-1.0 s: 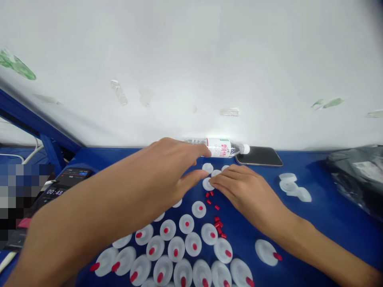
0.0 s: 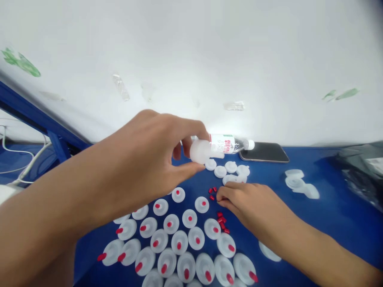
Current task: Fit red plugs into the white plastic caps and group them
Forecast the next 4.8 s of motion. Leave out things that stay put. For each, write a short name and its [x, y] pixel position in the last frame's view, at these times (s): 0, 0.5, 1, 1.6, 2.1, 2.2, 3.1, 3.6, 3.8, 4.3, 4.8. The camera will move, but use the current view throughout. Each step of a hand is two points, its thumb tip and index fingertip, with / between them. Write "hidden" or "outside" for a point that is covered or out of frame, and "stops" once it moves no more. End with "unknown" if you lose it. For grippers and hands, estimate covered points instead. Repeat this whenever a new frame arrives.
white plastic cap: [200, 151] [203, 170] [220, 167] [203, 174] [223, 175] [223, 176] [213, 176] [213, 177] [213, 177] [209, 179] [208, 176]
white plastic cap: [229, 180] [229, 180] [229, 180] [229, 180] [232, 180] [233, 180] [238, 181] [234, 183] [244, 178] [246, 180] [249, 183]
small red plug: hidden hidden hidden hidden hidden hidden hidden hidden [231, 182] [227, 189] [227, 173]
left hand: [201, 159]/[202, 156] [208, 180]/[194, 180] [224, 177]/[224, 175] [202, 176]/[210, 173] [211, 187]/[219, 169] [221, 187]/[225, 176] [212, 182]/[219, 169] [213, 185]/[220, 171] [213, 184]/[220, 169] [210, 186]/[211, 181] [206, 184]/[208, 176]
right hand: [226, 197]/[225, 205] [233, 166]/[227, 163] [235, 169]/[237, 168] [235, 169]/[235, 168] [233, 174]/[230, 177] [234, 171]/[233, 176] [242, 179]/[245, 179] [242, 176]/[237, 178] [251, 176]/[246, 178] [231, 186]/[229, 192] [229, 174]/[222, 176]

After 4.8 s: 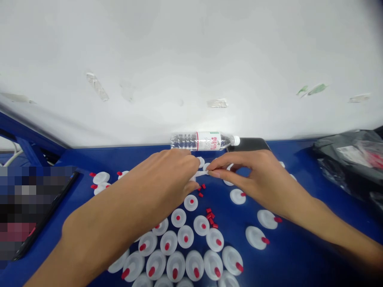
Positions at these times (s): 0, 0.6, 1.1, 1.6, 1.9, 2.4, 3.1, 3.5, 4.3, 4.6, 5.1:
white plastic cap: [195, 175] [200, 167] [208, 168] [218, 190] [223, 200] stops
white plastic cap: [230, 166] [230, 166] [230, 166] [230, 166] [230, 166] [225, 168] [199, 150] [192, 162] [206, 164] [210, 164] [215, 168]
small red plug: [208, 171] [212, 164] [215, 162] [222, 178] [225, 187] [230, 198] stops
small red plug: hidden hidden hidden hidden hidden hidden hidden [208, 189] [216, 160] [219, 161] [226, 162]
left hand: [192, 182]/[195, 174] [200, 179]/[203, 165] [204, 177]/[219, 146] [210, 176]/[217, 146] [208, 171]/[216, 149] [216, 182]/[221, 155] [205, 159]/[192, 166] [192, 170]/[199, 151] [192, 168]/[201, 170] [193, 167]/[211, 167] [203, 175]/[222, 154]
right hand: [214, 170]/[207, 173] [215, 166]/[210, 166] [216, 163]/[211, 165] unknown

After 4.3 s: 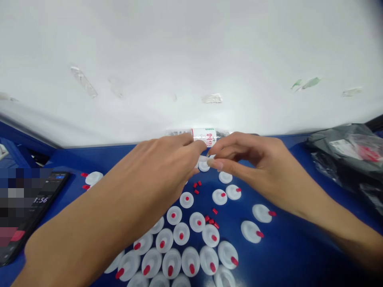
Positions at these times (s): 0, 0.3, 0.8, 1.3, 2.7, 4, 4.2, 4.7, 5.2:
white plastic cap: [199, 161] [203, 161] [208, 164] [240, 167] [251, 184] stops
white plastic cap: [226, 176] [226, 176] [226, 176] [226, 176] [216, 166] [196, 166] [197, 165] [211, 162] [220, 163]
small red plug: [209, 156] [213, 157] [219, 159] hidden [257, 180] stops
small red plug: hidden hidden hidden hidden hidden hidden [221, 143] [229, 147] [238, 152]
left hand: [186, 165]/[195, 168] [186, 165]/[205, 164] [197, 172]/[216, 150] [199, 165]/[208, 152] [213, 179]/[211, 166] [190, 173]/[194, 165] [192, 173]/[202, 159] [197, 171]/[217, 129] [213, 181]/[219, 126]
right hand: [211, 167]/[211, 158] [211, 168]/[209, 158] [214, 163]/[213, 161] [243, 171]/[246, 176] [221, 157]/[220, 161] [226, 172]/[222, 173] [224, 150]/[216, 148] [216, 162]/[219, 148] [221, 164]/[232, 157]

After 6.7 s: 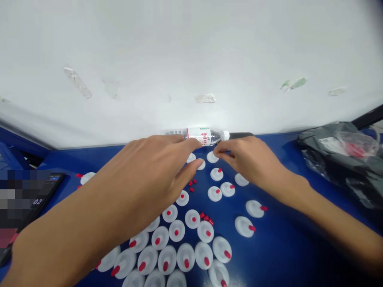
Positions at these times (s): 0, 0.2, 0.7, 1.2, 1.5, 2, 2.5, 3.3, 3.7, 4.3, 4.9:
white plastic cap: [212, 157] [200, 167] [188, 164] [189, 164] [190, 165] [192, 170] [189, 172] [200, 164] [218, 162] [224, 156] [219, 160]
small red plug: hidden hidden hidden hidden [209, 216] [216, 148] [211, 166] [212, 150] [218, 148] [223, 146] hidden
left hand: [198, 160]/[205, 144] [207, 174]/[208, 159] [194, 167]/[189, 157] [195, 169]/[188, 167] [196, 173]/[189, 168] [200, 175]/[192, 171] [196, 179]/[192, 167] [210, 171]/[215, 134] [232, 169]/[232, 150] [220, 155]/[224, 112] [213, 156]/[217, 137]
right hand: [221, 153]/[216, 156] [216, 161]/[212, 165] [234, 213]/[225, 224] [232, 226]/[222, 230] [240, 231]/[221, 229] [215, 157]/[214, 155] [211, 169]/[212, 171] [207, 163]/[210, 155] [212, 158]/[215, 149] [218, 149]/[221, 151] [214, 155]/[213, 148]

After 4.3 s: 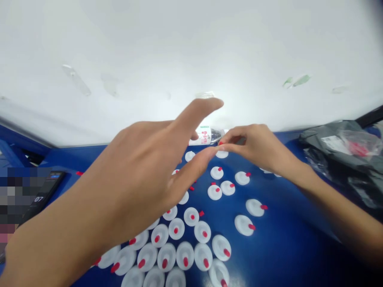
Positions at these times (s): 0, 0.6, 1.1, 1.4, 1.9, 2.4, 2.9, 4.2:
white plastic cap: [222, 153] [217, 157] stops
white plastic cap: [199, 161] [199, 161] [198, 159] [187, 150] [189, 156] [190, 158] [198, 145] [233, 160]
small red plug: [221, 143] hidden hidden hidden [218, 151] stops
small red plug: [214, 183] [214, 183] [214, 183] [214, 183] [212, 182] [208, 148] [206, 136] [237, 156]
left hand: [215, 150]/[221, 106] [208, 152]/[214, 133] [206, 163]/[205, 140] [188, 158]/[191, 147] [184, 162]/[188, 150] [187, 164]/[188, 154] [200, 152]/[201, 137] [192, 154]/[197, 148]
right hand: [217, 146]/[220, 148] [213, 153]/[211, 146] [208, 153]/[206, 154] [212, 151]/[208, 149] [225, 175]/[227, 188] [211, 152]/[208, 148] [209, 144]/[209, 136] [236, 158]/[231, 153]

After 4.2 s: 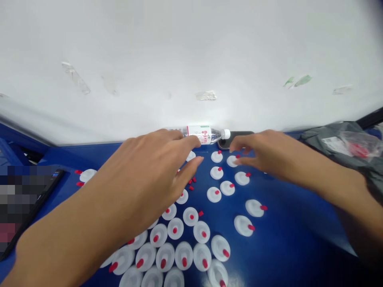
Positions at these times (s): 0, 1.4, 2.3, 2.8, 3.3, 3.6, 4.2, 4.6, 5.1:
white plastic cap: [190, 156] [173, 137] [186, 155] [202, 157] [199, 173] stops
white plastic cap: [278, 171] [278, 171] [278, 171] [278, 171] [278, 171] [278, 171] [279, 171] [296, 172] [286, 187]
small red plug: [201, 213] [201, 213] [210, 142] [219, 150] [209, 161] [206, 164] [202, 169] stops
small red plug: hidden hidden hidden hidden hidden hidden [204, 187] [221, 193] [241, 201]
left hand: [193, 155]/[198, 149] [179, 143]/[172, 124] [192, 160]/[192, 149] [212, 163]/[203, 162] [196, 136]/[193, 137] [193, 137]/[191, 136] [195, 145]/[190, 144] [193, 176]/[192, 180] [190, 180]/[189, 170]
right hand: [236, 159]/[231, 154] [220, 203]/[215, 217] [210, 147]/[209, 142] [210, 154]/[208, 146] [204, 169]/[197, 172] [205, 165]/[198, 152] [275, 173]/[271, 161] [289, 176]/[285, 167] [280, 195]/[279, 181]

